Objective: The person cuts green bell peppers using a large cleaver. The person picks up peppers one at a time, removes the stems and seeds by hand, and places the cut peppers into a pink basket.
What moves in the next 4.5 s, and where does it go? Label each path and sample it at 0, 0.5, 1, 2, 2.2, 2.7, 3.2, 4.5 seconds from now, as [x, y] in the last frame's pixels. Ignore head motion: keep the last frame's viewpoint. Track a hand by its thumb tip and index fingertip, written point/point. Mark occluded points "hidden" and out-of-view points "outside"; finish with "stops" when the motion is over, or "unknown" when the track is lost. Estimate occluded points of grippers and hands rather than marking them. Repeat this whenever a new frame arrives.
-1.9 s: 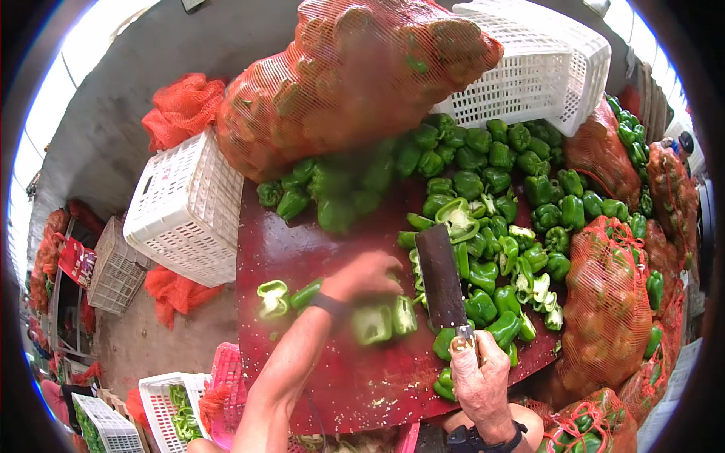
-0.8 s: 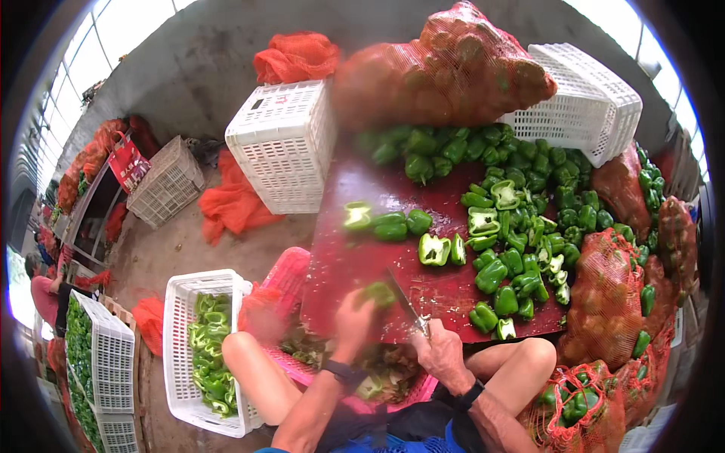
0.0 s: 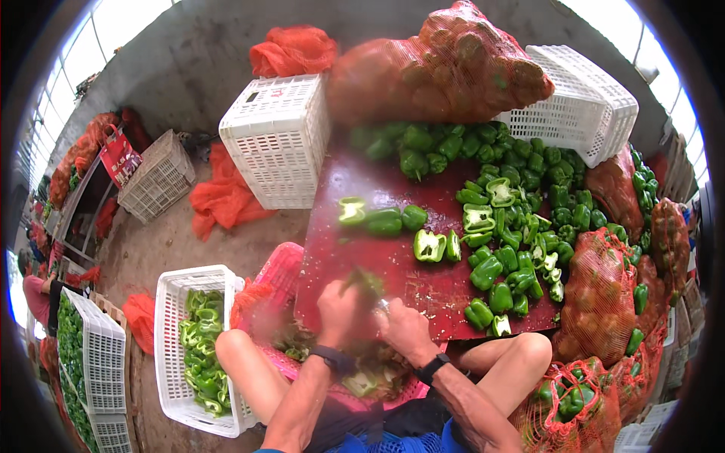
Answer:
large cleaver: [372, 292] [374, 302] [390, 309] [464, 237] [438, 224] [474, 222] [469, 239] [411, 260]
green bell pepper: [362, 285] [347, 286] [332, 283] hidden hidden hidden hidden hidden
small green bell pepper: [413, 216] [413, 216] [413, 216] [413, 216] [413, 216] [413, 216] [425, 236] [390, 256]
green bell pepper piece: [383, 222] [383, 222] [383, 222] [383, 222] [407, 251] hidden hidden hidden
left hand: [357, 285]/[351, 282] [351, 285]/[341, 276] [335, 278]/[326, 272] [384, 237]/[381, 220] [391, 258]/[388, 240] [468, 244]/[465, 226] [430, 226]/[434, 213] [395, 254]/[389, 249]
right hand: [376, 309]/[392, 310] [379, 318]/[395, 319] [413, 327]/[425, 323] [471, 253]/[472, 255] [454, 259]/[456, 259] [483, 253]/[485, 254] [473, 253]/[476, 255] [421, 280]/[427, 284]

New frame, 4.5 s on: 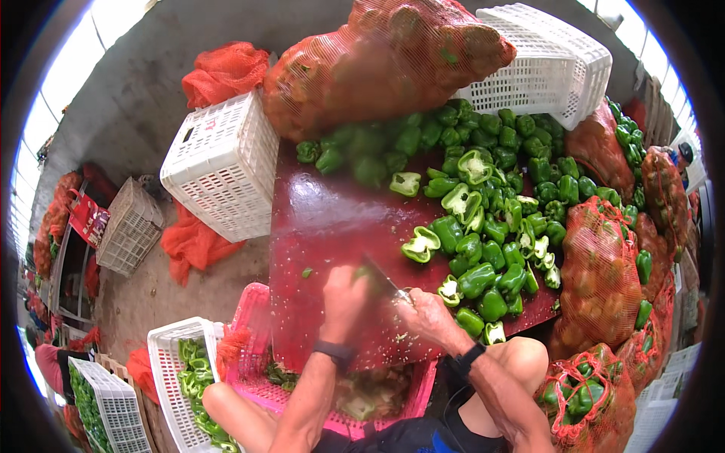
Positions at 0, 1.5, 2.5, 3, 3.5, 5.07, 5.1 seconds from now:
large cleaver: [385, 280] [429, 240] [390, 294] [364, 299] [358, 306] [402, 303] [401, 304]
green bell pepper: hidden hidden [347, 262] [347, 262] [347, 262] [369, 289] [369, 290]
left hand: [366, 276]/[360, 272] [383, 168]/[380, 148] [342, 308]/[328, 288] [343, 305]/[334, 292] [337, 304]/[327, 292] [362, 284]/[352, 284] [361, 284]/[351, 284]
right hand: [398, 301]/[407, 302] [450, 286]/[455, 289] [410, 327]/[419, 325] [381, 324]/[396, 321] [355, 317]/[369, 317] [410, 337]/[409, 334] [410, 338]/[408, 335]

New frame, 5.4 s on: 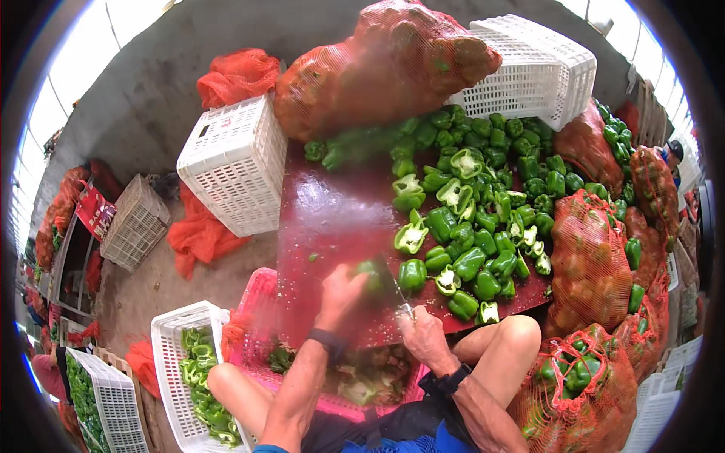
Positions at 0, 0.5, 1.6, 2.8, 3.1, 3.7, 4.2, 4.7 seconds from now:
large cleaver: [397, 289] [379, 290] [445, 206] [415, 210] [408, 209] [404, 203] [388, 223] [359, 271]
green bell pepper: [367, 276] [373, 273] [391, 281] stops
long green bell pepper: hidden hidden hidden [308, 280] [316, 284] [316, 284] [316, 284] [325, 291]
left hand: [365, 270]/[352, 270] [362, 269]/[352, 268] [349, 164]/[333, 142] [358, 267]/[336, 243] [368, 263]/[354, 254] [310, 330]/[315, 331] [335, 325]/[330, 306] [325, 298]/[316, 279]
right hand: [405, 320]/[404, 319] [374, 296]/[386, 303] [464, 239]/[467, 245] [432, 242]/[440, 246] [425, 239]/[434, 245] [420, 231]/[429, 237] [404, 250]/[416, 250] [380, 292]/[393, 294]

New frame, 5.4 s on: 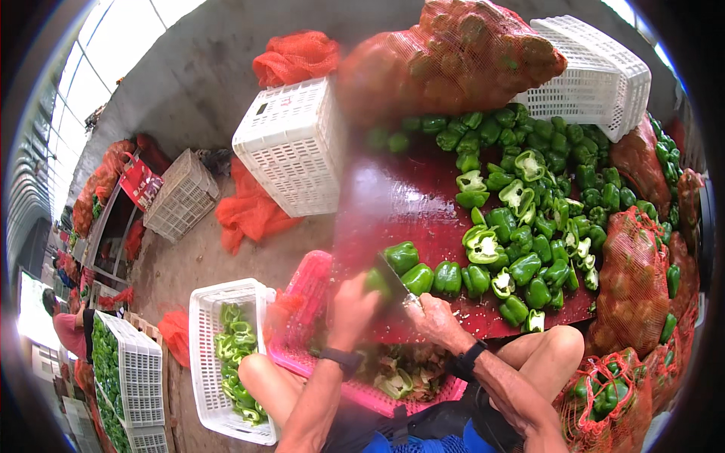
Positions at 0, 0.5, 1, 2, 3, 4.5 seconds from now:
large cleaver: [394, 281] [403, 306] [458, 302] [422, 253] [465, 248] [451, 245]
long green bell pepper: [377, 283] [377, 284] [413, 274] hidden hidden hidden
green bell pepper: [400, 257] [400, 257] [400, 257] [400, 257] [382, 238] hidden
green bell pepper: [417, 279] [417, 279] [417, 279] [415, 237] hidden hidden
left hand: [378, 290]/[367, 269] [375, 294]/[361, 277] [414, 275]/[406, 259] [409, 244]/[408, 238] [382, 245]/[377, 235] [415, 265]/[408, 247]
right hand: [410, 307]/[411, 307] [415, 325]/[430, 323] [473, 325]/[486, 325] [418, 262]/[425, 267] [459, 275]/[469, 282] [455, 267]/[468, 272]

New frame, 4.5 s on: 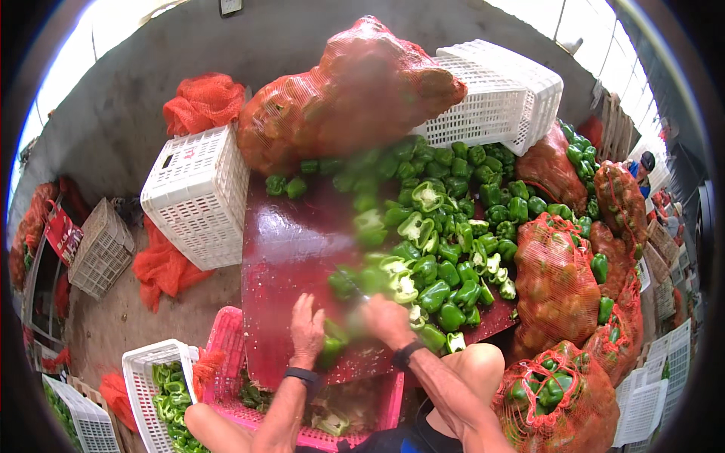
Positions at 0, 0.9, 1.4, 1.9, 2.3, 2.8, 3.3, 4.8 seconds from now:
large cleaver: [353, 285] [456, 193] [425, 186] [386, 212] [426, 183] [438, 158] [417, 187] [353, 199]
left hand: [322, 308]/[312, 292] [309, 305]/[306, 282] [312, 308]/[307, 286] [309, 301]/[303, 278] [305, 301]/[298, 279] [306, 307]/[301, 287] stops
right hand: [361, 305]/[375, 308] [460, 201]/[470, 210] [433, 190]/[440, 191] [404, 218]/[411, 213] [428, 192]/[441, 191] [433, 163]/[442, 168] [431, 201]/[442, 199] [387, 208]/[390, 204]

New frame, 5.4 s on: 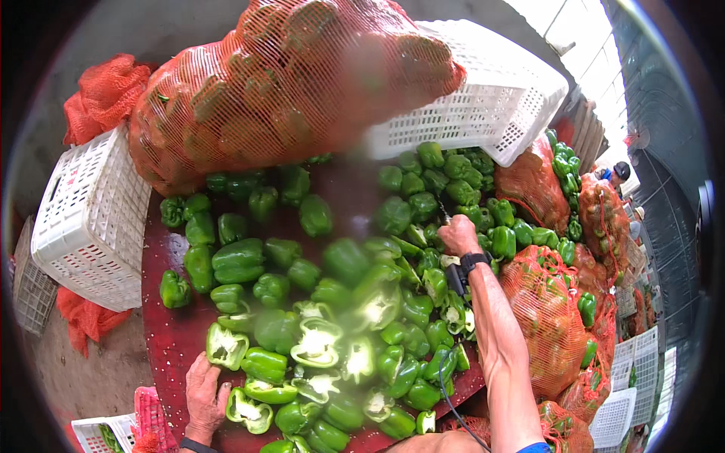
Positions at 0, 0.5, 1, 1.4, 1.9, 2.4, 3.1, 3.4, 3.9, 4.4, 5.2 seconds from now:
large cleaver: [443, 211] [417, 202] [483, 192] [403, 222] [382, 227] [353, 247] [247, 445] [268, 445] [314, 395] [323, 399] [378, 407]
left hand: [226, 386]/[219, 364] [220, 387]/[213, 363] [217, 389]/[211, 365] [220, 383]/[215, 360] [228, 380]/[223, 358] [228, 377]/[220, 359] [186, 379]/[187, 376] [233, 419]/[226, 406] [201, 373]/[195, 361] [236, 373]/[228, 355] [251, 342]/[245, 316]
right hand: [446, 229]/[448, 228] [435, 215]/[444, 211] [470, 211]/[473, 217] [411, 233]/[414, 231] [396, 243]/[398, 238] [372, 272]/[375, 265] outside outside/[309, 450] [349, 416]/[365, 406] [338, 432]/[353, 425] outside

